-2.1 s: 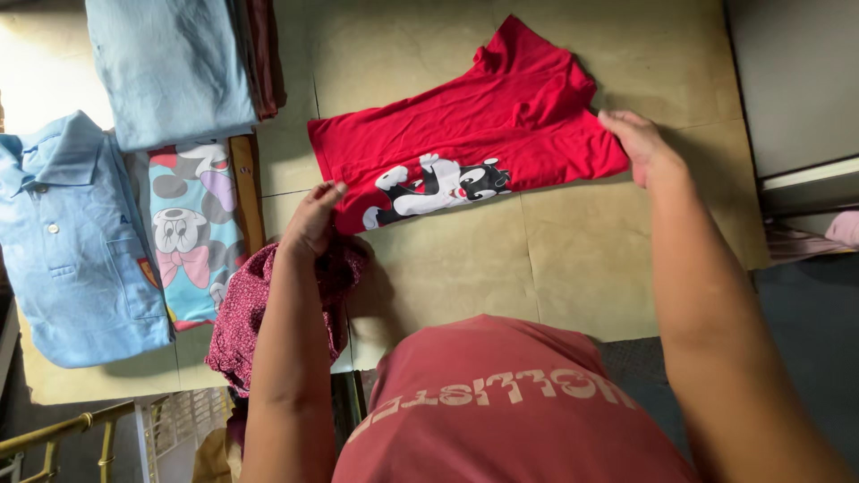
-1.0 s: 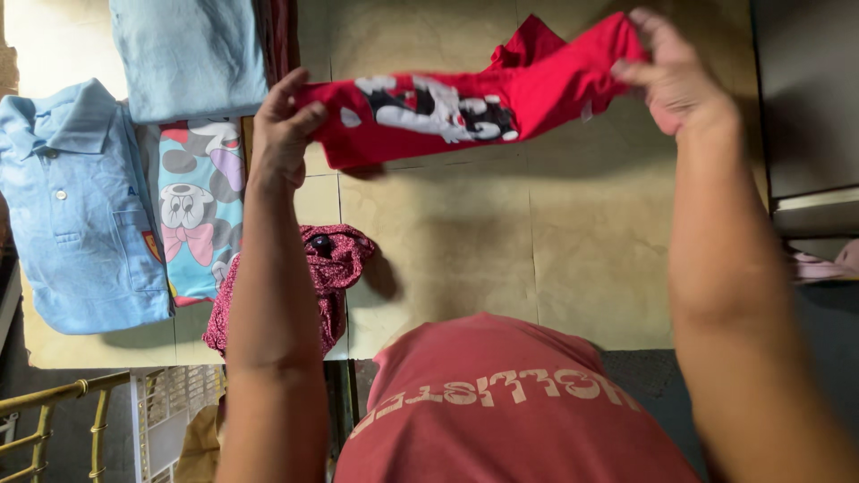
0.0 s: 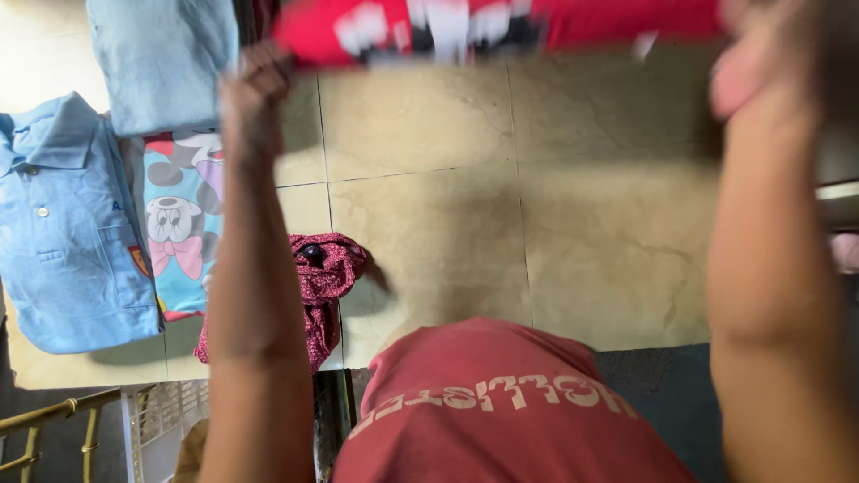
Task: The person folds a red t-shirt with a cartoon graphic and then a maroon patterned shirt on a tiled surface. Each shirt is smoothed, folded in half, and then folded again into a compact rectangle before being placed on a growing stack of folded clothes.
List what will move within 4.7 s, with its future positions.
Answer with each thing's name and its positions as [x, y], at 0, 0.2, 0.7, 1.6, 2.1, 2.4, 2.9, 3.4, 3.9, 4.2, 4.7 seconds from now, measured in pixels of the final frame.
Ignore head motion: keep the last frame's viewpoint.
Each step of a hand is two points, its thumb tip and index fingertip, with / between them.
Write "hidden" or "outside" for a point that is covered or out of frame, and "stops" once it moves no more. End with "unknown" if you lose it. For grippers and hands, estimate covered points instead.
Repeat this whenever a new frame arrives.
red t-shirt with cartoon graphic: [490, 27] [481, 106] [487, 118] [482, 121] [487, 127] stops
left hand: [279, 81]/[283, 85] [343, 167]/[350, 158] [356, 197]/[359, 189] [345, 168]/[347, 155] [365, 176]/[365, 155] [353, 176]/[360, 150] [450, 182]/[455, 168] [447, 191]/[416, 159] [411, 186]/[354, 153] [376, 164]/[369, 145] [385, 156]/[381, 153]

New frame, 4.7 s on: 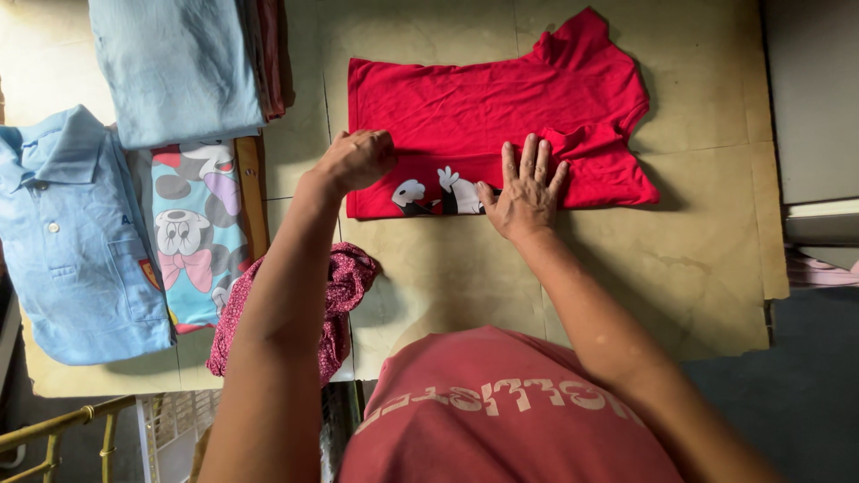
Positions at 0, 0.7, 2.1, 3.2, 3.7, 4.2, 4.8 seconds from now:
red t-shirt with cartoon graphic: [497, 133] [497, 124] [489, 126] [489, 165] stops
left hand: [389, 158]/[385, 155] [451, 194]/[446, 154] [386, 206]/[391, 189] [419, 217]/[393, 174] [448, 194]/[434, 161] [534, 189]/[543, 168] [531, 197]/[538, 180]
right hand: [480, 185]/[510, 140] [478, 189]/[506, 143] [634, 170]/[645, 160] [537, 233]/[570, 195] [611, 200]/[625, 184] [587, 161]/[596, 157] [605, 194]/[601, 192]

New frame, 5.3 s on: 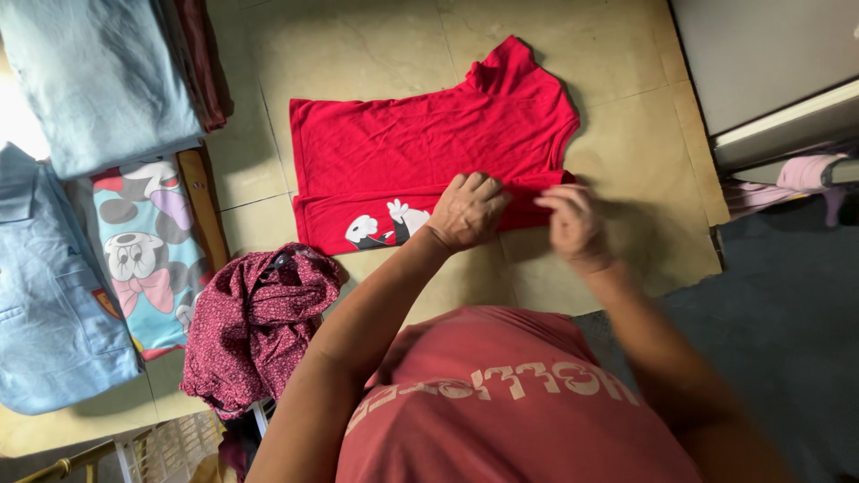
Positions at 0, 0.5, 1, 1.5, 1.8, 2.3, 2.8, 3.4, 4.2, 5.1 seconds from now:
red t-shirt with cartoon graphic: [438, 158] [437, 163] [437, 158] [445, 159] [443, 161] [438, 158] [438, 162] [439, 164] [455, 165] [438, 183]
left hand: [497, 213]/[505, 197] [499, 227]/[516, 197] [546, 217]/[547, 195] [542, 157]/[543, 151] [541, 165]/[545, 157] [531, 226]/[537, 211] [496, 199]/[503, 180] [498, 196]/[500, 180] [388, 174]/[370, 139] [293, 127]/[286, 129]
right hand: [554, 209]/[539, 199] [520, 208]/[552, 168] [569, 227]/[562, 210] [559, 219]/[559, 205] [540, 204]/[541, 185] [567, 232]/[564, 201] [544, 207]/[556, 202] [565, 182]/[570, 174] [511, 216]/[534, 170] [458, 115]/[467, 108]

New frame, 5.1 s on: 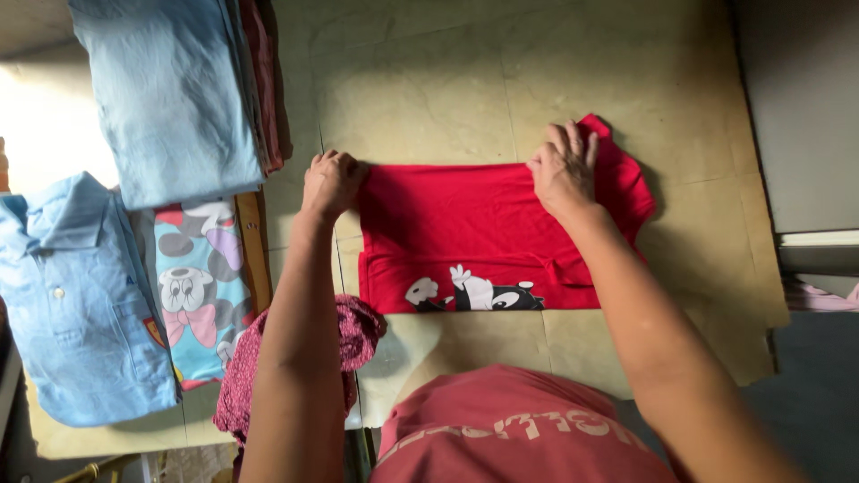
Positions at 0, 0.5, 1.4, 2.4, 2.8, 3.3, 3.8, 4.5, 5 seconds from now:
red t-shirt with cartoon graphic: [502, 231] [518, 231] [513, 216] [513, 216] [513, 216] [513, 216] [506, 215] [502, 223] [502, 231]
left hand: [364, 166]/[357, 166] [405, 184]/[410, 170] [386, 182]/[368, 156] [372, 178]/[354, 154] [371, 178]/[353, 155] [375, 177]/[358, 153] [365, 166]/[369, 158] [371, 219]/[378, 213] [367, 231]/[371, 225]
right hand: [525, 164]/[534, 159] [448, 191]/[437, 183] [453, 181]/[481, 135] [556, 185]/[588, 141] [547, 194]/[584, 154] [577, 179]/[622, 144] [571, 119]/[591, 83] [621, 194]/[611, 185] [619, 217]/[613, 206]

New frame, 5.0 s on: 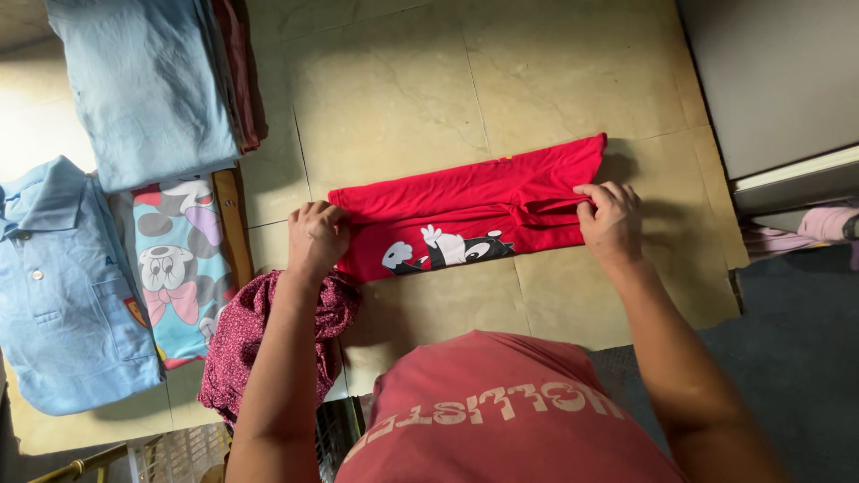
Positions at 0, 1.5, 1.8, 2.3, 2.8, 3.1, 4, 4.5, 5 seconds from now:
left hand: [342, 220]/[345, 215] [398, 220]/[351, 192] [389, 219]/[343, 193] [487, 228]/[497, 213] [525, 231]/[527, 226] [528, 221]/[531, 216] [518, 187]/[511, 176] [515, 201]/[505, 169] [417, 208]/[382, 188]
right hand: [585, 198]/[579, 187] [545, 169]/[596, 141] [538, 176]/[576, 141] [608, 212]/[594, 195] [596, 216]/[593, 209] [599, 229]/[592, 209] [570, 166]/[586, 158] [535, 184]/[569, 149] [534, 188]/[571, 153]

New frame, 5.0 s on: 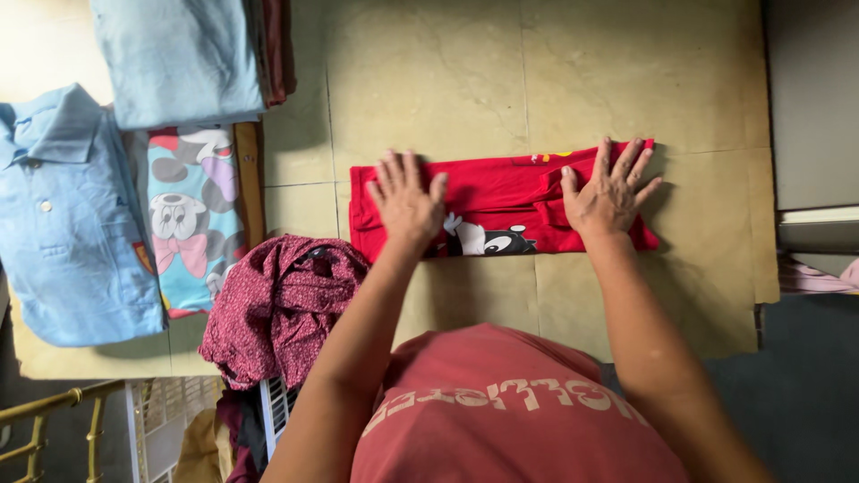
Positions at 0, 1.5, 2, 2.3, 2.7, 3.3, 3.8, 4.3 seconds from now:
red t-shirt with cartoon graphic: [501, 205] [533, 197] [538, 191] [567, 190] [567, 188] [572, 187] [572, 196] [571, 196]
left hand: [441, 176]/[406, 151] [455, 164]/[457, 154] [414, 185]/[415, 182] [460, 204]/[446, 182] [510, 249]/[522, 234] [534, 237]/[543, 217] [512, 160]/[514, 146] [504, 163]/[493, 156]
right hand: [565, 171]/[609, 138] [520, 208]/[522, 189] [554, 175]/[562, 140] [626, 178]/[639, 147] [631, 172]/[645, 143] [648, 176]/[663, 156] [636, 150]/[655, 141] [642, 136]/[653, 140]

